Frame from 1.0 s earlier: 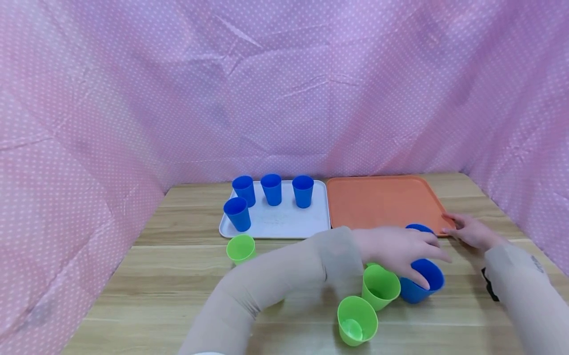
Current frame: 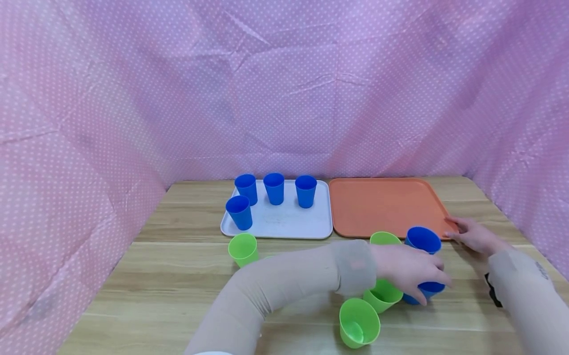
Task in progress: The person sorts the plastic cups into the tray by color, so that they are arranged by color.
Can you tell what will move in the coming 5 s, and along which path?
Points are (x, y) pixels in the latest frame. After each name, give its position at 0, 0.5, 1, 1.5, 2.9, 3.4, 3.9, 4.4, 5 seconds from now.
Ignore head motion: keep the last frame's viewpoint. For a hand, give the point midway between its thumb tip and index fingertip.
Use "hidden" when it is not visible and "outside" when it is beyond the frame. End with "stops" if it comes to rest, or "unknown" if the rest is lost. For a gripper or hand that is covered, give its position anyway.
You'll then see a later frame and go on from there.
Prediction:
blue plastic cup: (425, 286) (424, 284) (428, 290) (429, 297) (388, 251) (318, 218) (286, 212) (279, 216) (278, 212)
left hand: (442, 301) (439, 296) (441, 296) (444, 303) (393, 251) (320, 219) (287, 212) (281, 215) (281, 209)

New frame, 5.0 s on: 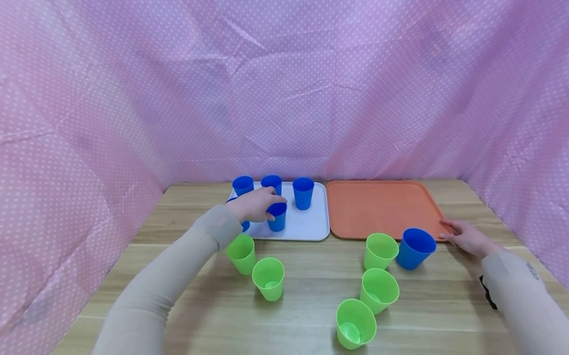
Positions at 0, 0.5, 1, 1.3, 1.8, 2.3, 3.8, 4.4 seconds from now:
left hand: (279, 213) (277, 209) (275, 210) (276, 211) (279, 205) (295, 202) (428, 231) (448, 249)

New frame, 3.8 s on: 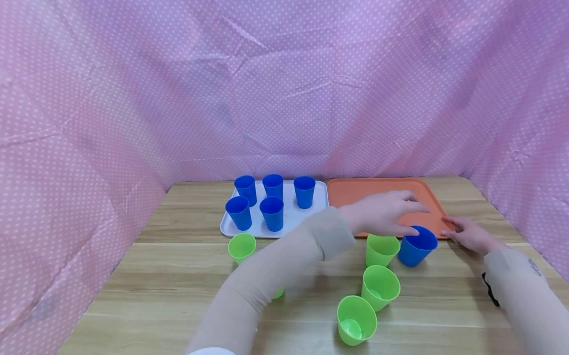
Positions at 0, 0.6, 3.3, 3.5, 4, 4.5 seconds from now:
blue plastic cup: (416, 247) (416, 247) (424, 230) (398, 214) (344, 204) (307, 205)
left hand: (426, 226) (447, 245) (435, 230) (407, 215) (350, 202) (313, 201)

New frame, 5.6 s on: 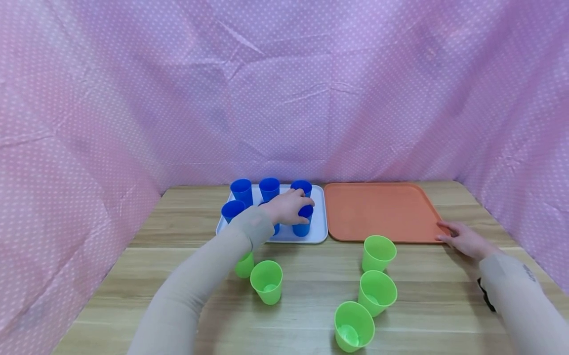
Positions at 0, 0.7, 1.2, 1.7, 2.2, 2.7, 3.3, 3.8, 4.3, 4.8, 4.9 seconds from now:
left hand: (311, 215) (308, 200) (276, 178) (218, 184) (205, 222) (210, 234) (214, 235) (215, 228) stops
right hand: (439, 231) (440, 231) (440, 230) (443, 230) (447, 232) (449, 228) (419, 216) (377, 233) (363, 244) (366, 249) (366, 250)

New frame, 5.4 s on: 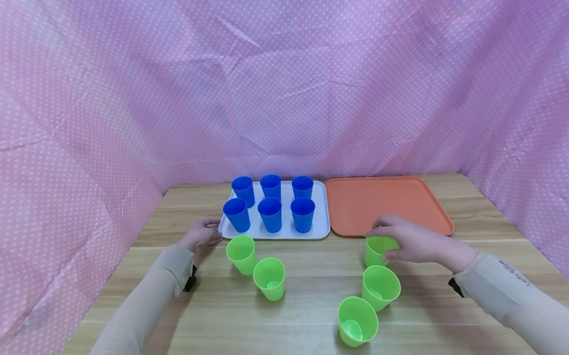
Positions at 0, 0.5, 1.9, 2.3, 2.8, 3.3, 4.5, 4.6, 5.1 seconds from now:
green plastic cup: (380, 249) (379, 247) (354, 187) (351, 185) (349, 185) stops
right hand: (374, 251) (374, 249) (350, 183) (347, 181) (346, 179) (344, 178) (349, 197) (350, 202) (357, 230)

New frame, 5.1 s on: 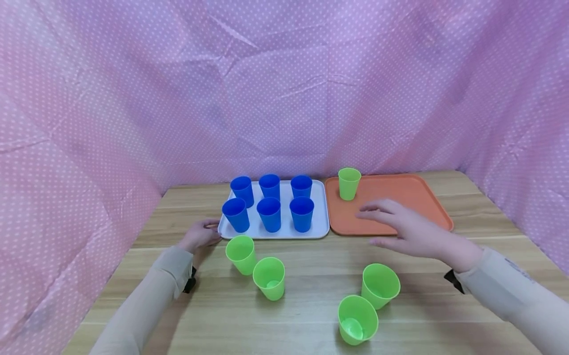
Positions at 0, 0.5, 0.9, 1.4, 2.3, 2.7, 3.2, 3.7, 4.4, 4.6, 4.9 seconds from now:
green plastic cup: (380, 285) (380, 285) (380, 285) (380, 285) (380, 282) (377, 265) (374, 240) (375, 211) (376, 190) stops
right hand: (363, 232) (378, 279) (377, 293) (373, 302) (373, 289) (370, 270) (370, 241) (372, 209) (374, 186) stops

